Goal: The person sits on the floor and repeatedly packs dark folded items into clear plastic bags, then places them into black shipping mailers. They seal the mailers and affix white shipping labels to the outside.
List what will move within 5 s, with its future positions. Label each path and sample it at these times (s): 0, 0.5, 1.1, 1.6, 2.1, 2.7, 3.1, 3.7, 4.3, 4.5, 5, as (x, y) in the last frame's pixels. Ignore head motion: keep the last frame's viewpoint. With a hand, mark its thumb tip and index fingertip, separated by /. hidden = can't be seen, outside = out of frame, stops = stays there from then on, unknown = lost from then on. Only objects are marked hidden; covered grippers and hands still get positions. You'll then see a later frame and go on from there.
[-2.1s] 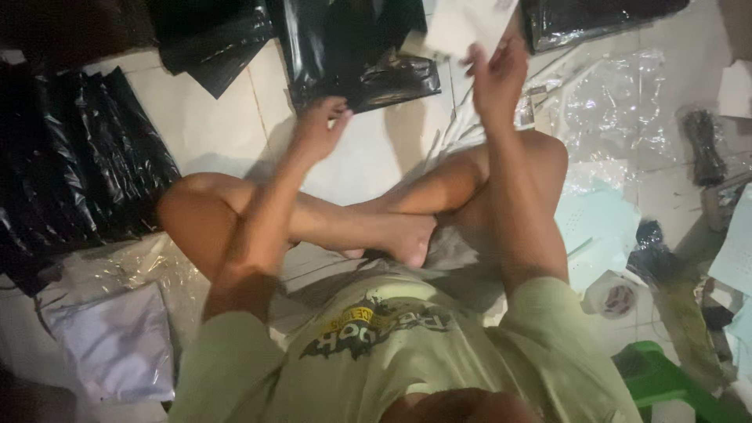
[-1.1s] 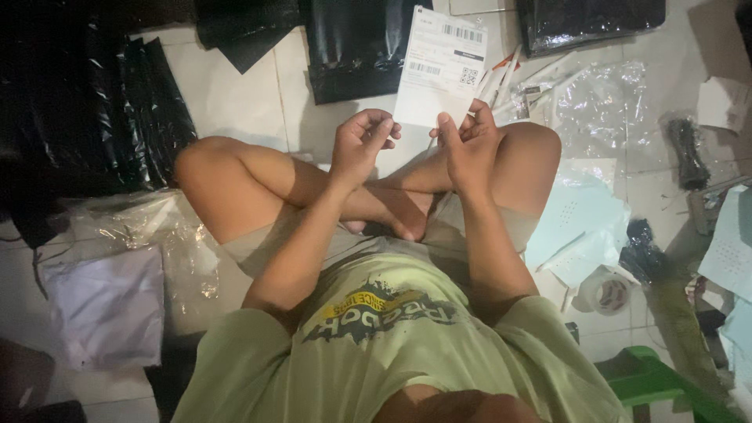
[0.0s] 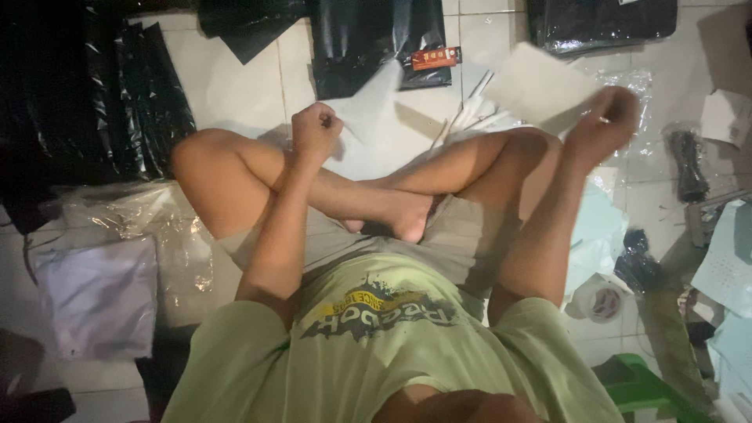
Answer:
white shipping label: (543, 87) (462, 73) (356, 34) (344, 26) (342, 29) (296, 14) hidden hidden hidden hidden hidden
black shipping mailer: (378, 38) (378, 38) (378, 38) (360, 24) (358, 16) (319, 5) hidden hidden hidden hidden hidden
dark brown folded garment with pink tag: (602, 21) (602, 21) (602, 21) (602, 21) (602, 21) (602, 21) (602, 21) outside outside outside (369, 104)
clear plastic garment bag: (602, 21) (602, 21) (602, 21) (602, 21) (602, 21) (602, 21) (602, 21) outside outside outside (369, 104)
white shipping label: hidden hidden outside outside outside outside outside outside outside outside (396, 23)
left hand: (345, 120)/(340, 118) (443, 123)/(451, 113) (346, 80)/(345, 83) (331, 69)/(338, 90) (313, 81)/(309, 90) (273, 80)/(302, 84) (282, 78)/(302, 84) (395, 86)/(394, 85) (419, 89)/(425, 96) (351, 65)/(381, 67) (300, 124)/(282, 122)
right hand: (607, 87)/(599, 90) (520, 100)/(515, 89) outside (335, 59)/(331, 9) (404, 33)/(433, 15) outside unknown

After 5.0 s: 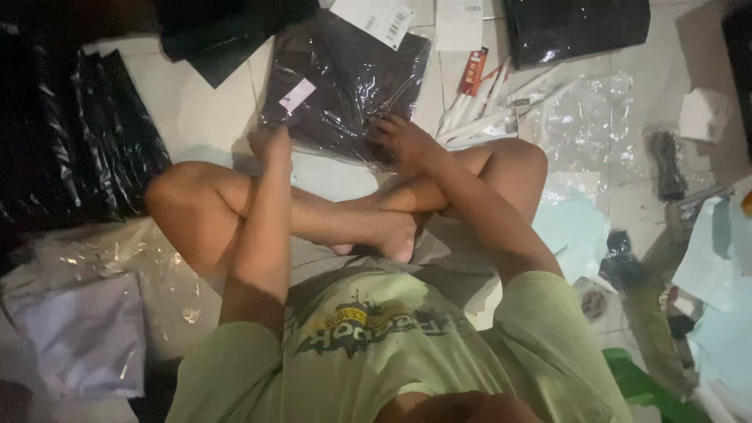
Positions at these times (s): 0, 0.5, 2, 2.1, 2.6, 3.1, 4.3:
dark brown folded garment with pink tag: (345, 89) (332, 78) (346, 76) (347, 77) (343, 85) (335, 87) (320, 68)
clear plastic garment bag: (345, 89) (332, 78) (346, 76) (347, 77) (343, 85) (335, 87) (320, 68)
white shipping label: (374, 18) (374, 18) (374, 18) (374, 18) (374, 18) (358, 15) outside
white shipping label: (459, 24) (459, 24) outside outside outside stops
left hand: (284, 118)/(267, 117) (324, 121)/(280, 80) (333, 122)/(281, 83) (332, 124)/(283, 85) (331, 126)/(284, 87) (326, 161)/(294, 102) (246, 54)/(236, 68)
right hand: (385, 172)/(368, 136) (364, 66)/(374, 37) (459, 21)/(487, 10) (481, 8)/outside (463, 34)/(496, 10) (382, 62)/(380, 47) (409, 71)/(408, 70)

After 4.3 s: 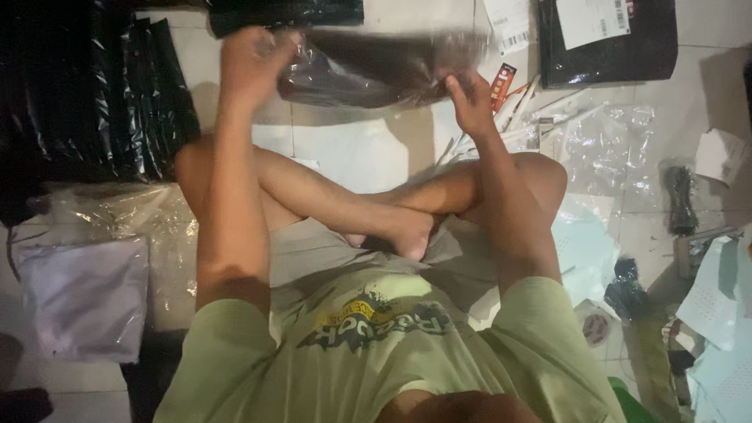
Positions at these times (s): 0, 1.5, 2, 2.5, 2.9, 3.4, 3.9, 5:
dark brown folded garment with pink tag: (374, 68) (353, 81) (358, 79) (356, 79) (357, 78) (362, 80) (367, 68) (419, 71)
clear plastic garment bag: (374, 68) (345, 72) (349, 70) (350, 73) (350, 72) (355, 76) (361, 94) (226, 63)
small red printed card: (502, 88) (502, 88) (502, 88) (502, 88) (502, 88) (502, 88) (502, 88) (510, 61)
left hand: (294, 44)/(280, 57) (344, 101)/(324, 60) (328, 88)/(309, 55) (302, 71)/(296, 70) (303, 70)/(296, 69) (313, 70)/(304, 48) (278, 88)/(286, 82) outside
right hand: (449, 81)/(447, 80) (421, 74)/(435, 53) (455, 64)/(458, 54) (434, 59)/(447, 52) (433, 53)/(443, 47) (413, 73)/(418, 72) (451, 101)/(439, 85) (469, 81)/(495, 62)

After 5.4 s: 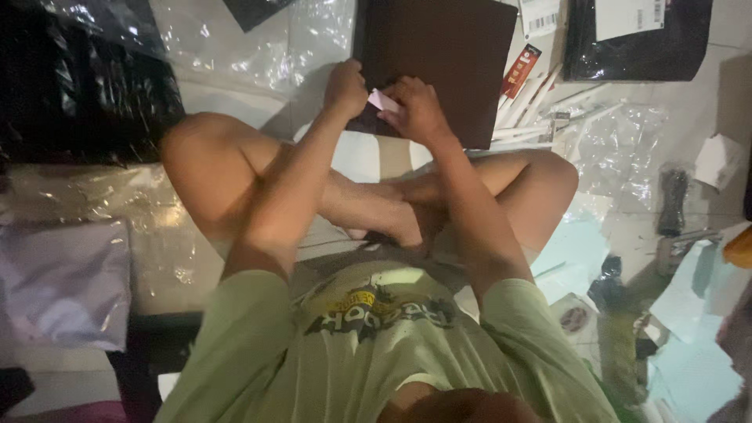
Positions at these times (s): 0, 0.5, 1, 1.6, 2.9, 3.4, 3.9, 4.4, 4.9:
dark brown folded garment with pink tag: (435, 68) (432, 70) (436, 70) (431, 69) (434, 68) (434, 65) (434, 66) (434, 78) (422, 79)
left hand: (362, 83)/(359, 70) (386, 103)/(394, 82) (374, 108)/(366, 94) (386, 78)/(375, 62) (389, 83)/(403, 58) (401, 54)/(399, 57) (402, 50)/(399, 52) (380, 44)/(383, 34) (392, 114)/(398, 112)
right hand: (384, 118)/(388, 100) (394, 54)/(407, 50) (409, 52)/(413, 59) (401, 66)/(400, 57) (419, 67)/(426, 56) (422, 63)/(424, 67) (432, 52)/(433, 52) (510, 95)/(512, 90) (407, 121)/(406, 118)

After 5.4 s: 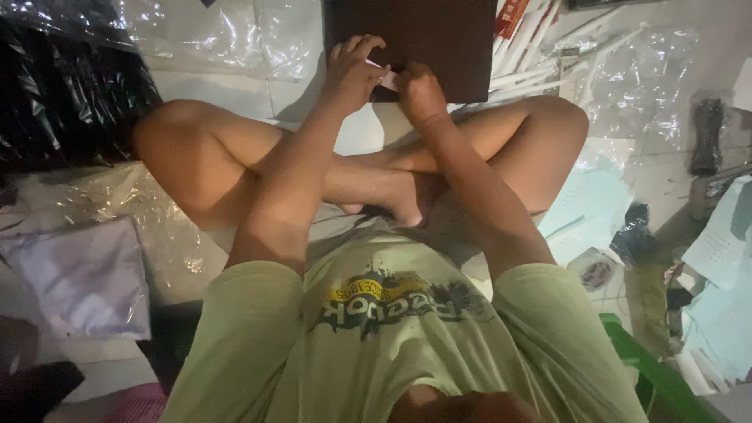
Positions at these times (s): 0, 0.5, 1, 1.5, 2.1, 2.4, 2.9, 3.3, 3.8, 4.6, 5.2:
small red printed card: (510, 18) (510, 18) (510, 18) (510, 18) (510, 18) (521, 9) outside (502, 50) stops
light blue sticker sheet: (587, 211) (587, 211) (587, 211) (587, 211) (587, 211) (587, 211) (587, 211) (587, 211) (587, 211) (591, 258) (596, 255)
left hand: (384, 76)/(388, 74) (382, 78)/(388, 73) (380, 79)/(387, 77) (381, 82)/(389, 77) (379, 82)/(387, 76) (379, 82)/(388, 71) (384, 85)/(387, 73) (411, 83)/(416, 57) (597, 208)/(618, 199) (547, 228)/(551, 217) (559, 227)/(563, 212)
right hand: (400, 81)/(400, 81) (400, 90)/(395, 85) (398, 91)/(397, 81) (402, 87)/(401, 83) (408, 80)/(403, 71) (497, 18)/(497, 11) (499, 23)/(502, 23) (543, 92)/(549, 88) (576, 219)/(576, 220) (568, 247)/(575, 247) (577, 247)/(586, 246)

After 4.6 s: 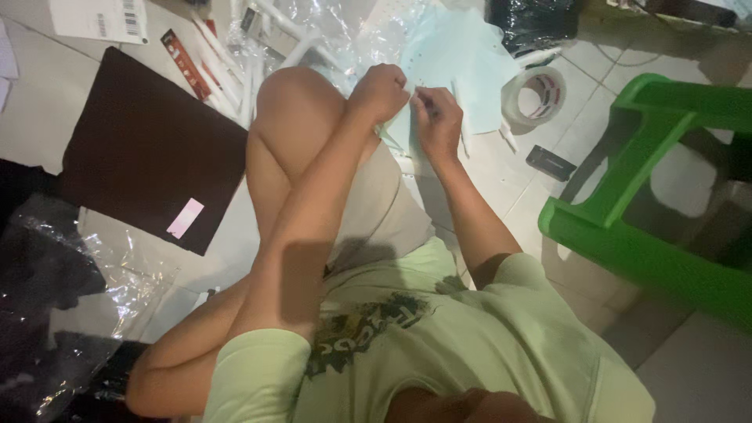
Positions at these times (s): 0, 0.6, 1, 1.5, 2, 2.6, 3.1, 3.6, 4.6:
light blue sticker sheet: (456, 71) (453, 65) (452, 64) (448, 60) (449, 61) (443, 58) (451, 43) stops
left hand: (403, 93)/(398, 80) (408, 81)/(398, 65) (408, 80)/(395, 60) (405, 77)/(392, 57) (404, 75)/(392, 51) (399, 74)/(389, 51) (356, 90)/(358, 83) (236, 148)/(234, 137) (139, 238)/(127, 231)
right hand: (415, 97)/(420, 90) (417, 90)/(421, 81) (414, 86)/(416, 80) (406, 84)/(410, 81) (410, 83)/(413, 76) (413, 78)/(414, 78) (368, 73)/(371, 72) (233, 151)/(219, 151) (134, 226)/(139, 222)

